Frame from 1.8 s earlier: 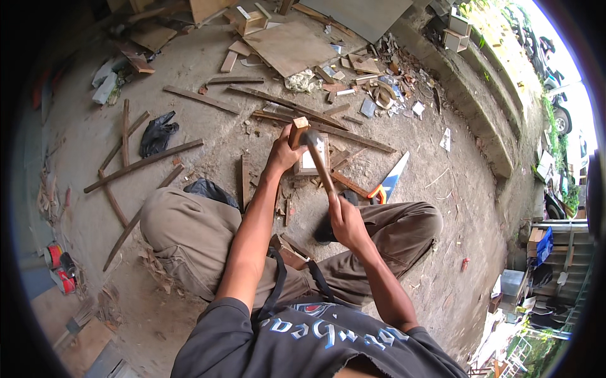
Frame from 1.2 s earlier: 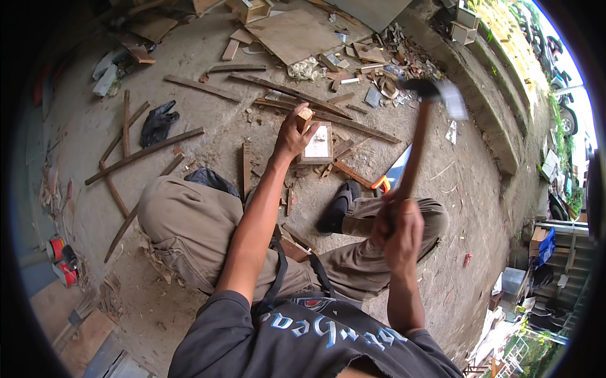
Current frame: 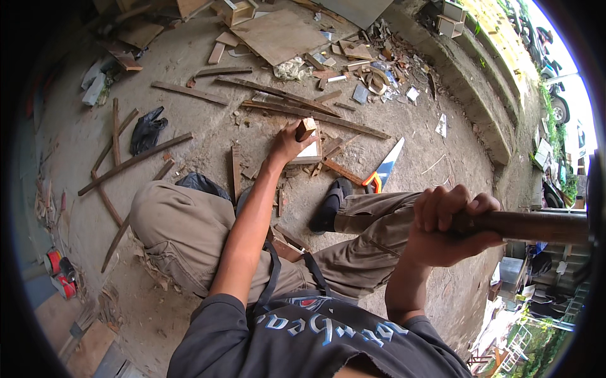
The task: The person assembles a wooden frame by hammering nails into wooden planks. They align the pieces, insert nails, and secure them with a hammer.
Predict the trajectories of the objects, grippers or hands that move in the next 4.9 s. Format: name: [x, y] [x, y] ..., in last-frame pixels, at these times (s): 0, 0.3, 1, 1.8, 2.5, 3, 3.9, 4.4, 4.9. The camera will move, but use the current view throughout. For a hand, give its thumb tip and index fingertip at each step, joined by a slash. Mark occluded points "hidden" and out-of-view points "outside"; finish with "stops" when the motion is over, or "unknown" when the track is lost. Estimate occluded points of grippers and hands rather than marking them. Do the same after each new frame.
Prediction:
claw hammer with wooden handle: [549, 228] [325, 189] [342, 153] [338, 162] [340, 170] [331, 174] [334, 157] [333, 166] [333, 166]
short reddish wooden plank: [303, 133] [301, 139] [222, 133] [259, 152] [275, 157] [260, 154] [225, 160] [229, 153] [254, 137]
left hand: [317, 139]/[307, 126] [308, 148]/[301, 135] [213, 114]/[215, 123] [232, 131]/[244, 140] [250, 129]/[259, 135] [239, 124]/[243, 130] [194, 146]/[208, 146] [196, 139]/[207, 148] [151, 155]/[149, 169]
right hand: [499, 240]/[468, 203] [332, 222]/[330, 237] [336, 169]/[335, 186] [322, 184]/[324, 192] [335, 179]/[330, 189] [325, 184]/[323, 192] [326, 156]/[339, 158] [255, 176]/[271, 175] [277, 162]/[281, 174]

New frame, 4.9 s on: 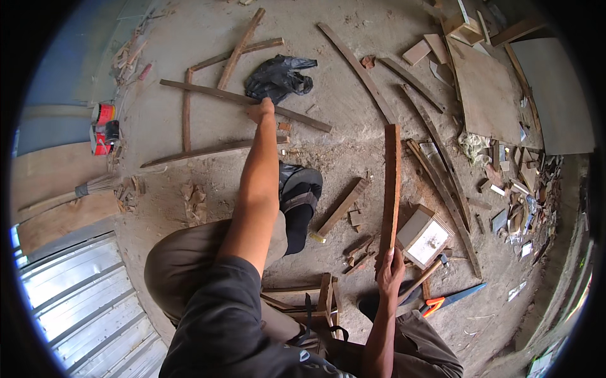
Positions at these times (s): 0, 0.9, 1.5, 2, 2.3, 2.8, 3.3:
short reddish wooden plank: [392, 194] [292, 171] [409, 263] [425, 232] [353, 241] [352, 260] [323, 264]
T-shaped dark wooden frame piece: [221, 93] [162, 94] hidden hidden hidden hidden hidden
left hand: [268, 98]/[256, 109] [214, 121]/[239, 116] unknown
right hand: [391, 247]/[383, 254] [332, 262]/[354, 247] [366, 322]/[403, 303] [362, 312]/[388, 282] [352, 310]/[379, 283] [339, 318]/[367, 273] [402, 344]/[349, 280]

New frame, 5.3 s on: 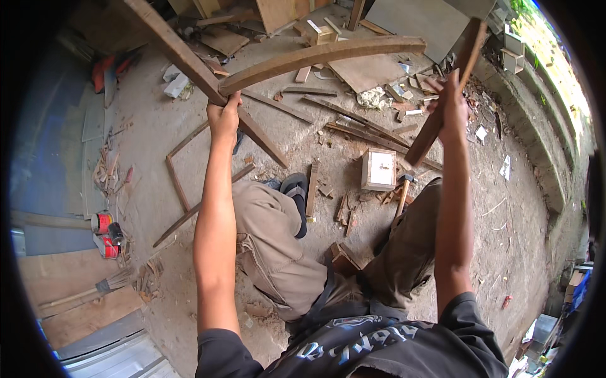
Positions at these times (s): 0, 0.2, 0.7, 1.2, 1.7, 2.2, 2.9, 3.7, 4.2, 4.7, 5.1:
short reddish wooden plank: [449, 94] [423, 104] [430, 118] [413, 126] [417, 125] [417, 125] [420, 127] [418, 126] [415, 124] [395, 130] [371, 153]
T-shaped dark wooden frame piece: [220, 92] [231, 90] [245, 107] [258, 123] [263, 122] [259, 123] [262, 129] [262, 125] [268, 127] [241, 129] [244, 116]
left hand: [239, 91]/[238, 90] [248, 93]/[245, 90] [260, 109]/[256, 99] [272, 124]/[268, 112] [281, 127]/[274, 114] [267, 128]/[261, 110] [272, 144]/[266, 124] [272, 136]/[264, 121] [325, 119]/[329, 97] [303, 116]/[318, 99] [349, 115]/[344, 94]
right hand: [459, 74]/[441, 82] [433, 86]/[413, 93] [424, 100]/[416, 109] [404, 115]/[400, 126] [410, 110]/[410, 119] [406, 111]/[411, 120] [408, 114]/[412, 122] [408, 114]/[411, 121] [403, 111]/[408, 118] [395, 131]/[386, 133] [362, 160]/[368, 158]

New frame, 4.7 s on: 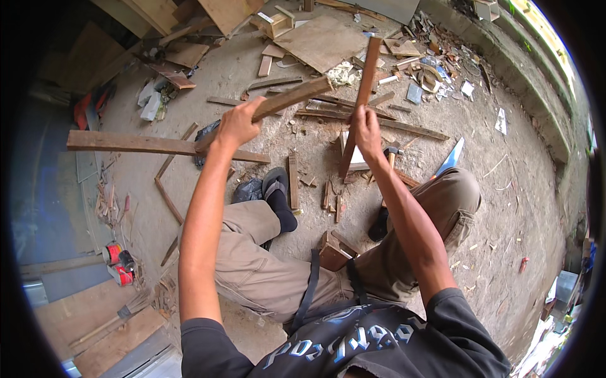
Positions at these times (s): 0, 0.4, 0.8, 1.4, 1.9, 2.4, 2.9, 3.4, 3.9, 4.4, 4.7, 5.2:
short reddish wooden plank: [361, 108] [345, 136] [339, 138] [346, 130] [354, 130] [359, 116] [351, 126] [342, 129] [329, 133] [330, 132] [336, 130] [344, 138]
T-shaped dark wooden frame piece: [199, 148] [195, 136] [204, 140] [211, 141] [217, 139] [212, 143] [191, 138] [174, 125] [174, 127] [187, 115] [193, 119] [214, 128]
left hand: [257, 118]/[267, 96] [299, 105]/[290, 84] [320, 108]/[311, 86] [330, 114]/[319, 97] [337, 115]/[326, 96] [329, 111]/[318, 93] [299, 118]/[287, 100] [281, 96]/[274, 80] [259, 102]/[263, 84] [275, 105]/[288, 84] [279, 101]/[295, 79] [300, 106]/[314, 87]
right hand: [359, 108]/[352, 113] [335, 146]/[343, 142] [328, 145]/[337, 140] [339, 120]/[349, 110] [354, 118]/[362, 105] [361, 104]/[373, 96] [348, 112]/[361, 105] [336, 117]/[348, 107] [321, 123]/[331, 109] [321, 124]/[332, 109] [326, 125]/[337, 110] [336, 131]/[347, 117]

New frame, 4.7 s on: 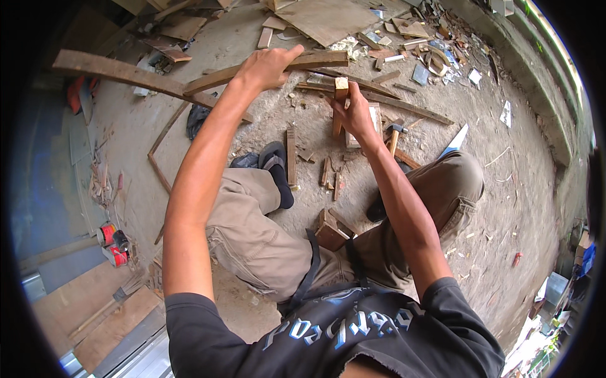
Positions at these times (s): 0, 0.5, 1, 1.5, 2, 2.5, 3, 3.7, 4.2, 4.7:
short reddish wooden plank: [339, 106] [348, 114] [376, 136] [393, 164] [393, 169] [401, 175] [407, 178] stops
T-shaped dark wooden frame piece: [187, 91] [209, 100] [233, 89] [267, 90] [258, 104] [282, 90] [294, 95] [282, 102] [285, 102] [287, 99]
left hand: [280, 72]/[298, 50] [303, 78]/[318, 59] [345, 96]/[368, 79] [379, 123]/[384, 102] [388, 140]/[381, 112] [395, 156]/[400, 131] [402, 163]/[402, 138] [395, 165]/[396, 140] [396, 161]/[398, 139] [396, 160]/[397, 137]
right hand: [329, 100]/[342, 84] [340, 106]/[352, 92] [377, 118]/[384, 113] [386, 155]/[401, 144] [389, 161]/[403, 148] [399, 168]/[410, 159] [409, 168]/[421, 159] [405, 168]/[412, 158] [403, 167]/[413, 155] [405, 167]/[415, 154]

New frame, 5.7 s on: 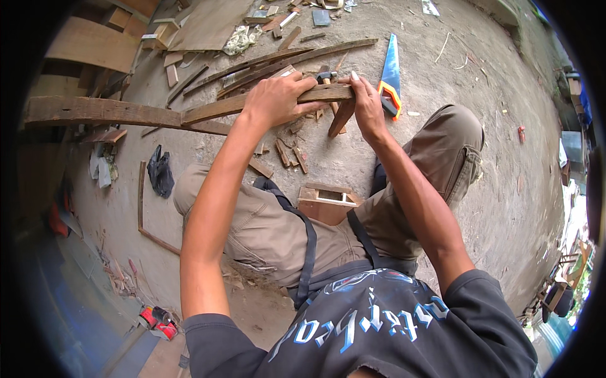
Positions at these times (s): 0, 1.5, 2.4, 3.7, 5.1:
T-shaped dark wooden frame piece: [184, 119] [201, 98] [192, 106] [202, 104] [186, 103]
black plastic bag: hidden [230, 201] [262, 161] [255, 163] [250, 171]
left hand: [324, 108]/[310, 86] [253, 197]/[251, 198] [246, 162]/[232, 160] [251, 178]/[251, 180] [239, 161]/[238, 164]
right hand: [355, 75]/[339, 84] [378, 78]/[371, 74] [366, 80]/[359, 72] [378, 76]/[366, 78] [365, 82]/[358, 87]

